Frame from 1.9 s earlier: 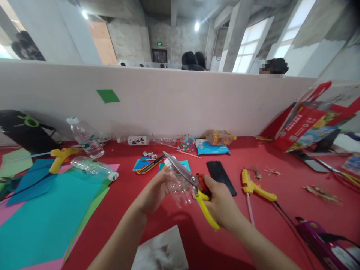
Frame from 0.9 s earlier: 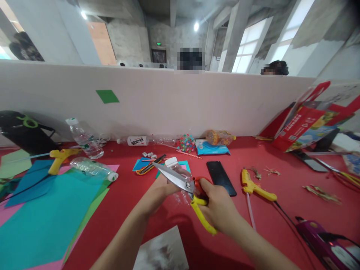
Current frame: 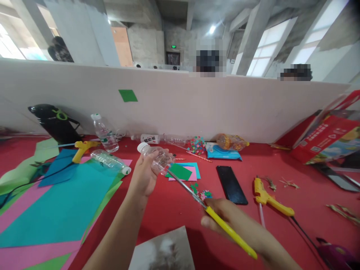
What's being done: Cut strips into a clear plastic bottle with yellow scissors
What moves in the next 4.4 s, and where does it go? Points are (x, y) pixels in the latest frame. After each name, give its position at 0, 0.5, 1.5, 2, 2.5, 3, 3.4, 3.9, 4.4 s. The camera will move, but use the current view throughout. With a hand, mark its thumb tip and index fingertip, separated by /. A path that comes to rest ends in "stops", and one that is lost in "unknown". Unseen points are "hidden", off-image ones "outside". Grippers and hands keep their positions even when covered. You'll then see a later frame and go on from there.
clear plastic bottle top with white cap: (157, 158) (166, 162) (166, 161) (168, 163) (167, 162) (170, 164) (173, 165) (172, 166) (167, 162)
left hand: (159, 150)/(161, 150) (170, 154)/(168, 153) (171, 155)/(170, 154) (173, 157)/(171, 153) (173, 157)/(171, 154) (177, 159)/(174, 156) (178, 161)/(175, 157) (178, 161)/(177, 157) (171, 158)/(167, 153)

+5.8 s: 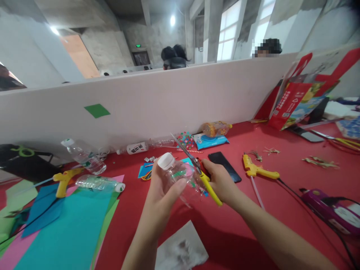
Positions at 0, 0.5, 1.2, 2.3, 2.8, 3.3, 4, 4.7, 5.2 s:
clear plastic bottle top with white cap: (177, 176) (178, 181) (176, 178) (177, 176) (141, 169) stops
scissors with yellow and red handles: (200, 172) (194, 175) (190, 179) (188, 177) (199, 196) (193, 197) stops
left hand: (183, 178)/(172, 157) (180, 177)/(174, 156) (183, 176)/(177, 162) (181, 172)/(177, 161) (142, 160)/(142, 159) (143, 160)/(146, 158) (143, 160)/(144, 158) stops
right hand: (196, 177)/(205, 177) (200, 183)/(204, 179) (202, 185)/(198, 182) (197, 185)/(196, 182) (193, 217)/(201, 203) (185, 208)/(202, 209) (184, 209)/(201, 209) (182, 207)/(198, 210) (183, 207)/(197, 210)

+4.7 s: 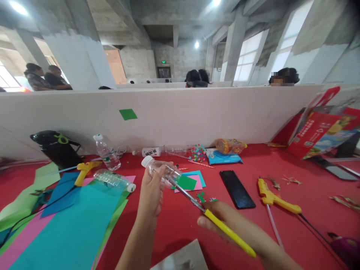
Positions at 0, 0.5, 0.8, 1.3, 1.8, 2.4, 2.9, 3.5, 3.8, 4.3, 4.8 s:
clear plastic bottle top with white cap: (162, 171) (161, 171) (162, 172) (160, 171) (164, 171) (166, 172) (168, 173) (170, 173) stops
left hand: (164, 164)/(165, 162) (163, 163)/(163, 162) (164, 164)/(164, 163) (161, 164)/(160, 162) (165, 165)/(164, 162) (168, 167)/(169, 163) (173, 168)/(172, 164) (175, 169)/(174, 166) (176, 170)/(173, 163) (175, 171)/(171, 163) (179, 170)/(174, 164)

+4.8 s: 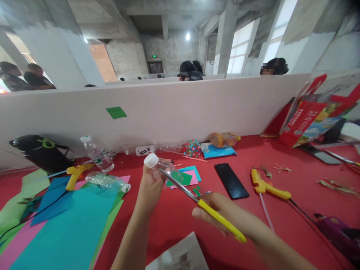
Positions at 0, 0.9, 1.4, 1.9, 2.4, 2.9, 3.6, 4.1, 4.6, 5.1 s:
clear plastic bottle top with white cap: (163, 170) (190, 183) (188, 182) (188, 182) (165, 171) (154, 170) (155, 170) (155, 170) (150, 169) (154, 169)
scissors with yellow and red handles: (199, 201) (214, 177) (211, 181) (205, 186) (207, 192) (204, 201) (200, 204) stops
left hand: (171, 167)/(166, 161) (197, 184)/(192, 172) (186, 177)/(190, 171) (190, 177)/(192, 171) (166, 162)/(168, 163) (154, 162)/(158, 162) (156, 162)/(159, 162) (156, 162)/(159, 162) (150, 161)/(152, 160) (154, 162)/(155, 161)
right hand: (191, 211)/(210, 219) (205, 185)/(211, 185) (204, 190)/(208, 187) (206, 195)/(208, 191) (203, 214)/(212, 203) (197, 212)/(214, 216) (193, 212)/(210, 218) (192, 212)/(210, 217) (191, 212)/(211, 215) (189, 214)/(209, 218)

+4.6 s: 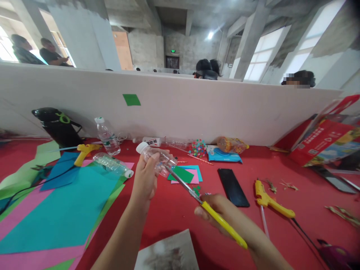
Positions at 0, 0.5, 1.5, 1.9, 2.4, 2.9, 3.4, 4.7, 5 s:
clear plastic bottle top with white cap: (157, 159) (161, 160) (169, 165) (168, 164) (169, 165) (169, 165) (169, 165) (189, 180) (190, 180)
scissors with yellow and red handles: (202, 202) (201, 204) (204, 204) (203, 205) (205, 204) (204, 204) (205, 204) (210, 187) (211, 188)
left hand: (159, 152)/(161, 151) (163, 153)/(164, 152) (174, 158)/(173, 156) (173, 157)/(172, 156) (176, 160)/(174, 156) (171, 163)/(173, 156) (168, 165)/(172, 157) (190, 178)/(193, 169) (186, 175)/(192, 168)
right hand: (192, 209)/(210, 216) (191, 210)/(209, 219) (196, 210)/(211, 221) (194, 210)/(210, 220) (196, 208)/(211, 220) (199, 210)/(214, 221) (194, 207)/(210, 220) (206, 191)/(213, 195) (206, 193)/(212, 195)

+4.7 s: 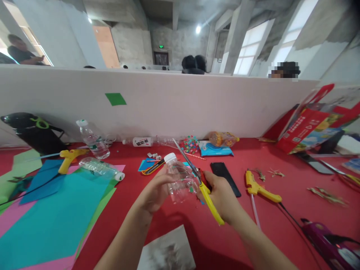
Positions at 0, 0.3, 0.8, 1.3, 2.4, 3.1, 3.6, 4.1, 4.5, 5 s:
clear plastic bottle top with white cap: (179, 178) (179, 178) (178, 179) (180, 175) (173, 171) (169, 168) (164, 165) (149, 157) (159, 159) (163, 161)
scissors with yellow and red handles: (200, 183) (201, 184) (197, 186) (191, 187) (221, 173) (236, 174) (224, 188) (204, 209) (206, 203) (205, 202)
left hand: (179, 176)/(183, 166) (175, 173)/(182, 165) (180, 176)/(185, 166) (186, 171)/(187, 165) (181, 163)/(177, 159) (176, 161)/(173, 158) (169, 156)/(171, 155) (154, 150)/(156, 151) (165, 152)/(164, 152) (168, 154)/(166, 153)
right hand: (197, 187)/(204, 190) (197, 189)/(203, 190) (196, 189)/(198, 192) (200, 191)/(199, 191) (208, 169)/(215, 179) (217, 173)/(220, 183) (213, 195)/(217, 206) (198, 221)/(206, 220) (197, 214)/(209, 218) (197, 210)/(213, 214)

